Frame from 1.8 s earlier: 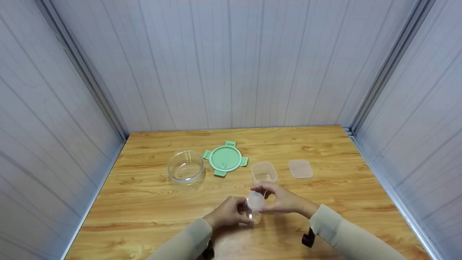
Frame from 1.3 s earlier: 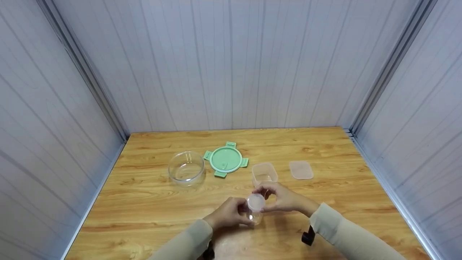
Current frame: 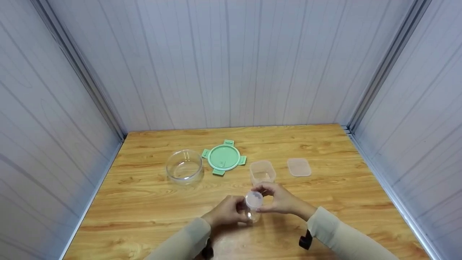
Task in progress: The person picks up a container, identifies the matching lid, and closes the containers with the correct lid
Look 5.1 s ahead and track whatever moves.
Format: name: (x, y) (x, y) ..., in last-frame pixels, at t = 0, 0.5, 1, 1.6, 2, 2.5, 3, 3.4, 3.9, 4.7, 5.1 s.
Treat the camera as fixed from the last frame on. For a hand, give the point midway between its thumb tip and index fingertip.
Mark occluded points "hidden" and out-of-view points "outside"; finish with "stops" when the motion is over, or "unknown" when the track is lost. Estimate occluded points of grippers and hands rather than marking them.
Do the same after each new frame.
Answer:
small clear bottle with round cap: (253, 207) (253, 204) (255, 200) (258, 195) (262, 193) (272, 188) (280, 182) (287, 179) (296, 176) (312, 174) (316, 175)
left hand: (248, 215) (248, 212) (253, 208) (254, 202) (257, 197) (254, 195) (251, 195) (250, 193) (248, 192) (247, 183) (246, 178)
right hand: (251, 200) (252, 197) (254, 192) (257, 187) (261, 184) (271, 178) (280, 172) (287, 169) (297, 165) (312, 164) (317, 165)

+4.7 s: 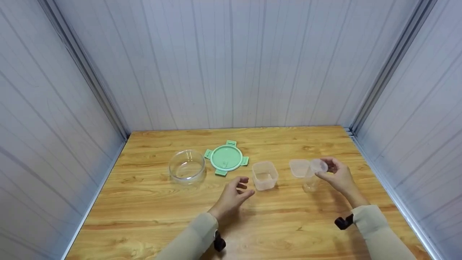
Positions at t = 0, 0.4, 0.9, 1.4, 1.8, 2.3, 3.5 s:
left hand: (250, 183) (248, 178) (251, 174) (251, 171) (252, 170) (252, 168) (252, 164)
right hand: (315, 165) (320, 166) (322, 168) (322, 170) (322, 169) (321, 159) (300, 150)

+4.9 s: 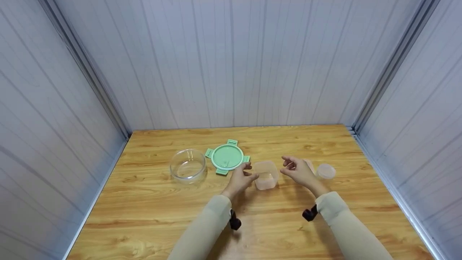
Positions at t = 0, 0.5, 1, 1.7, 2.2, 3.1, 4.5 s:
square clear plastic container: (266, 175) (266, 175) (266, 175) (265, 175) (264, 175) (261, 176) (256, 190)
left hand: (252, 167) (253, 168) (254, 169) (255, 169) (253, 167) (248, 170) (244, 183)
right hand: (279, 162) (275, 165) (273, 168) (272, 169) (271, 168) (268, 171) (265, 184)

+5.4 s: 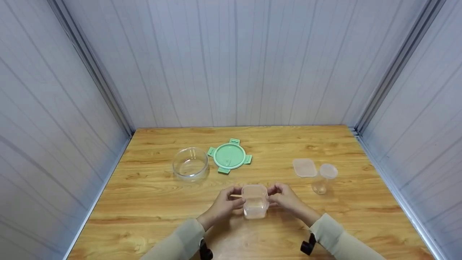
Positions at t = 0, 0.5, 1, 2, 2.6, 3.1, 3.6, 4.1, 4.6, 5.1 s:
left hand: (243, 194) (242, 196) (242, 198) (246, 201) (248, 204) stops
right hand: (264, 195) (263, 198) (264, 199) (264, 201) (264, 200) (269, 188) (277, 176) (280, 171) (285, 170) (286, 169)

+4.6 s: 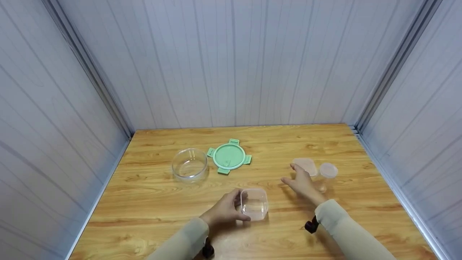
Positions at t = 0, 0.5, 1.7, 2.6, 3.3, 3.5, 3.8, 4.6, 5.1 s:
square translucent plastic lid: (305, 166) (305, 166) (291, 170) (282, 175) (282, 176) (282, 176) (282, 176) (281, 179) (279, 179)
right hand: (285, 169) (286, 168) (283, 180) (279, 177) (284, 173) (284, 172) (285, 172) (281, 175) (280, 174)

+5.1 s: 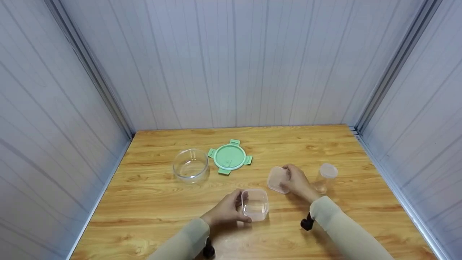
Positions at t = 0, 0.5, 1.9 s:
square translucent plastic lid: (279, 180) (279, 180) (277, 168)
left hand: (248, 207) (248, 203) (247, 170)
right hand: (280, 175) (280, 174) (278, 161)

